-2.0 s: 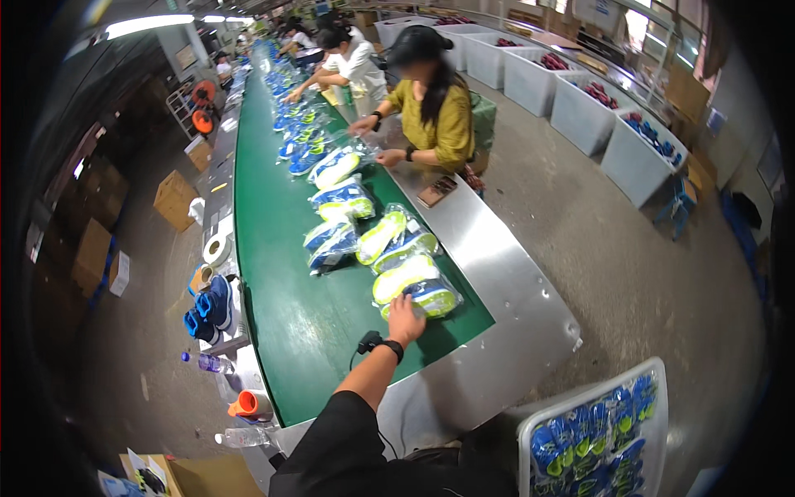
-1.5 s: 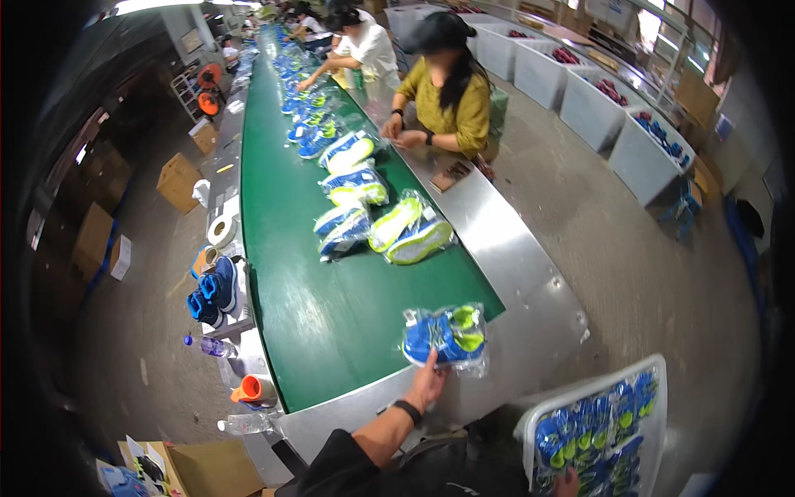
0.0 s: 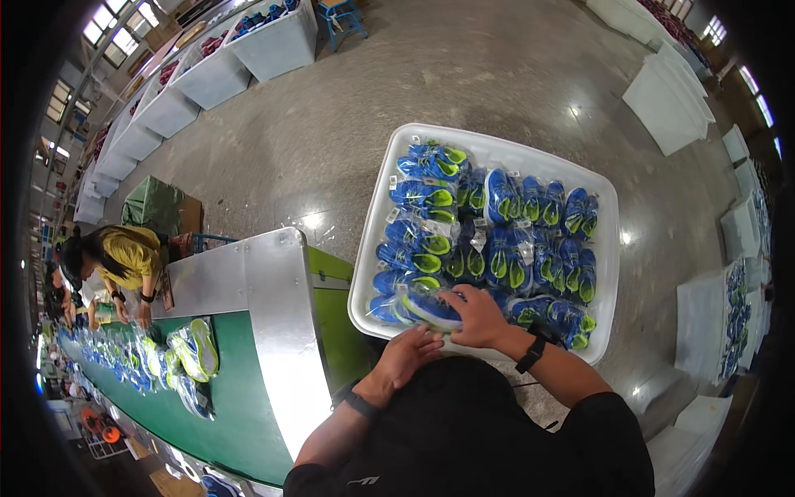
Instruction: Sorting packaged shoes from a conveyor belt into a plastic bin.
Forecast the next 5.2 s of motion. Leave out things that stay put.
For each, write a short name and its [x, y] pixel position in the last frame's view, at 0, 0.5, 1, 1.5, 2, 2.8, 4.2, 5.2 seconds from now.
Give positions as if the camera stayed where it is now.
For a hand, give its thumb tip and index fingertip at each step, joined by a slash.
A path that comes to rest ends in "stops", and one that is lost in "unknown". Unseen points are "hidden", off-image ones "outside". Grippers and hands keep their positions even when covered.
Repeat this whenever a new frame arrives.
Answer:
bagged pair of blue and lime sneakers: [429, 307] [494, 185] stops
bagged pair of blue and lime sneakers: [195, 349] [195, 349] [195, 349] [195, 349] hidden hidden [284, 352] [415, 320]
left hand: [423, 329]/[433, 327] [339, 383]/[346, 377] [311, 407]/[317, 400] [250, 377]/[253, 374] [224, 331]/[229, 326] [283, 330]/[293, 324] [287, 332]/[298, 323] [395, 326]/[405, 322]
right hand: [454, 332]/[443, 295] [514, 201]/[505, 178] [459, 292]/[459, 277] [495, 322]/[496, 313] [460, 366]/[470, 354] [453, 368]/[461, 357] [452, 360]/[458, 349] [425, 361]/[408, 324]

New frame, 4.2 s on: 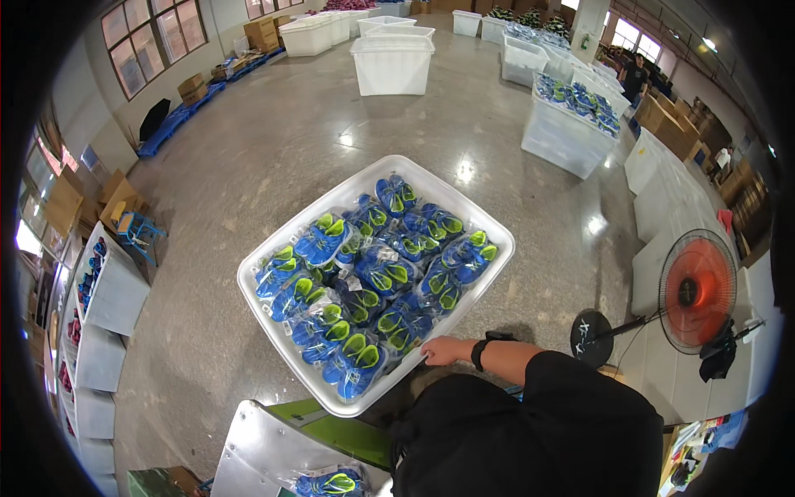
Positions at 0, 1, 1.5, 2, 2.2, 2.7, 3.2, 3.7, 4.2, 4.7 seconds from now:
bagged pair of blue and lime sneakers: [329, 483] [350, 356] [327, 267] [348, 266] stops
left hand: [312, 467]/[314, 457] [358, 383]/[363, 375] [364, 415]/[363, 416] [397, 480]/[402, 479] [402, 489]/[406, 490] [404, 492]/[403, 494] outside outside outside outside
right hand: [428, 362]/[423, 353] [392, 373]/[349, 364] [367, 273]/[348, 261] [380, 273]/[381, 257] [362, 264]/[379, 255] [361, 271]/[366, 279] [410, 295]/[412, 297] [383, 317]/[384, 316] [407, 336]/[405, 335] [337, 425]/[328, 420]

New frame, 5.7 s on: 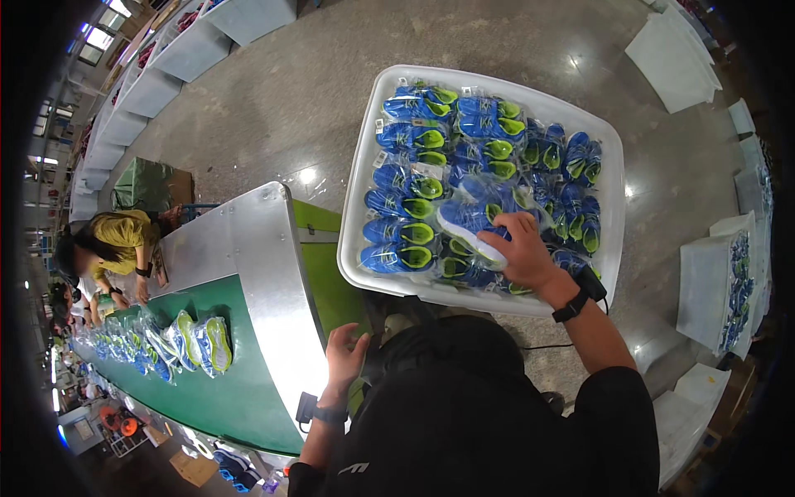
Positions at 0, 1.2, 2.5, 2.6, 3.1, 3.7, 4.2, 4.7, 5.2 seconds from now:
bagged pair of blue and lime sneakers: [211, 345] [211, 345] hidden hidden [263, 337] [272, 319] [332, 300] [490, 255] [468, 263]
left hand: [366, 338]/[356, 326] [328, 361]/[324, 357] [253, 298]/[248, 291] [257, 300]/[250, 293] [263, 371]/[254, 365] [266, 325]/[254, 328] [335, 319]/[300, 311] [357, 363]/[351, 353] [351, 384]/[349, 377]
right hand: [500, 253]/[490, 232] [517, 267]/[525, 253] [468, 341]/[478, 333] [461, 333]/[471, 325] [443, 306]/[450, 298] [423, 291]/[422, 282] [368, 287]/[380, 268] [532, 261]/[532, 240] [493, 258]/[499, 238]

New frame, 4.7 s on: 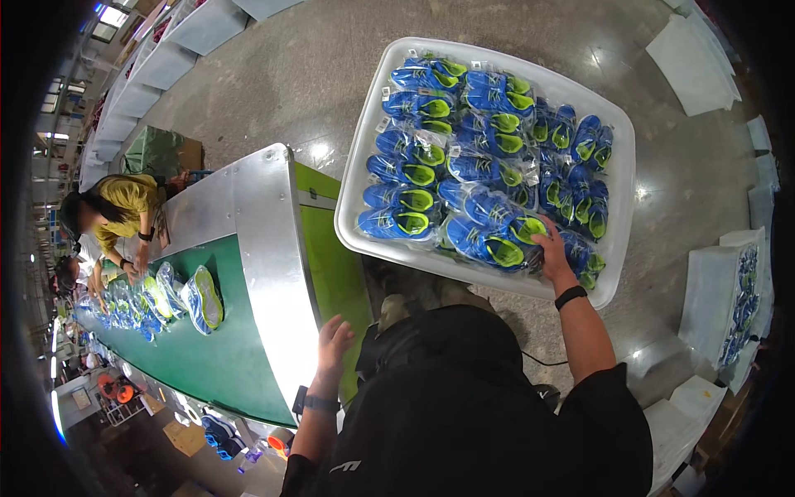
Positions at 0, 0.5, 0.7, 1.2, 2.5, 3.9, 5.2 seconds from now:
bagged pair of blue and lime sneakers: [492, 227] [472, 235] [476, 234] [469, 236] [477, 236] stops
bagged pair of blue and lime sneakers: [202, 299] [202, 299] [202, 299] [202, 299] hidden hidden [589, 162]
left hand: [345, 326]/[341, 317] [337, 348]/[337, 343] [333, 345]/[331, 339] [310, 328]/[308, 320] [245, 183]/[245, 175] [284, 206]/[283, 193] [404, 293]/[401, 289]
right hand: [534, 236]/[536, 216] [495, 232]/[503, 213] [499, 235]/[503, 212] [476, 255]/[479, 223] [448, 292]/[458, 281] [443, 259]/[449, 247] [609, 179]/[607, 154]

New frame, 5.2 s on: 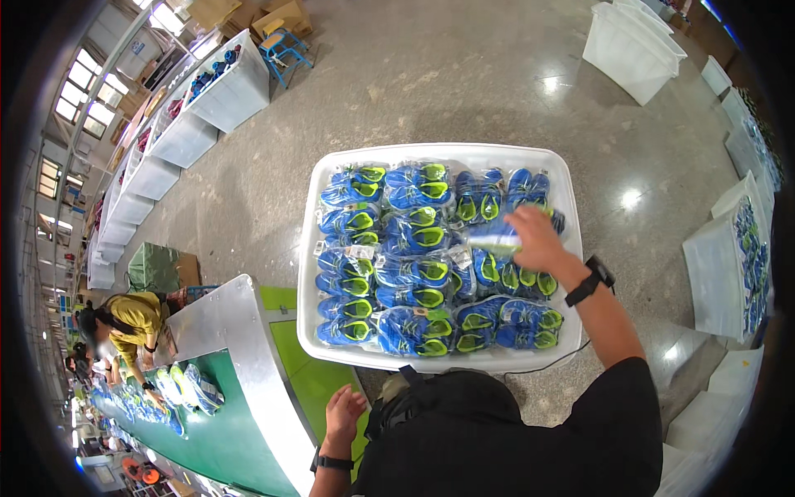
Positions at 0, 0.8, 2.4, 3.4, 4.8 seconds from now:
bagged pair of blue and lime sneakers: [503, 234] [490, 180] stops
bagged pair of blue and lime sneakers: [202, 389] [202, 389] [207, 381] [226, 396] [473, 219]
left hand: [348, 391]/[350, 386] [334, 415]/[337, 412] [222, 384]/[224, 393] [243, 401]/[249, 394] [325, 388]/[331, 382]
right hand: [520, 249]/[510, 224] [482, 322]/[483, 310] [445, 384]/[456, 369] [315, 383]/[310, 369] [516, 257]/[515, 229]

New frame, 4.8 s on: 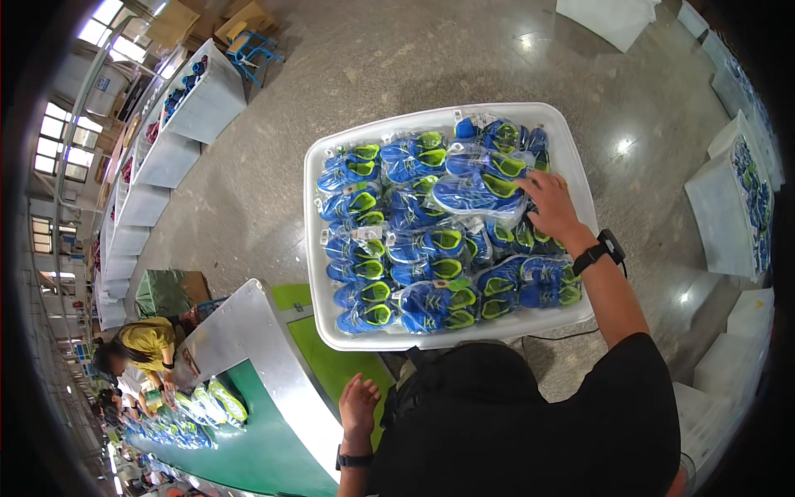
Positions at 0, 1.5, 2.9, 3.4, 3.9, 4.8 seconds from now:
bagged pair of blue and lime sneakers: [226, 401] [226, 401] [244, 381] [269, 387] [284, 391] [325, 354]
left hand: [357, 382]/[361, 374] [348, 412]/[351, 407] [243, 398]/[244, 410] [281, 411]/[270, 417] [292, 400]/[282, 415] [302, 387]/[306, 362]
right hand: [531, 213]/[525, 185] [506, 253]/[512, 235] [472, 317]/[483, 301] [451, 323]/[452, 312] [438, 334]/[437, 321] [420, 322]/[411, 304]

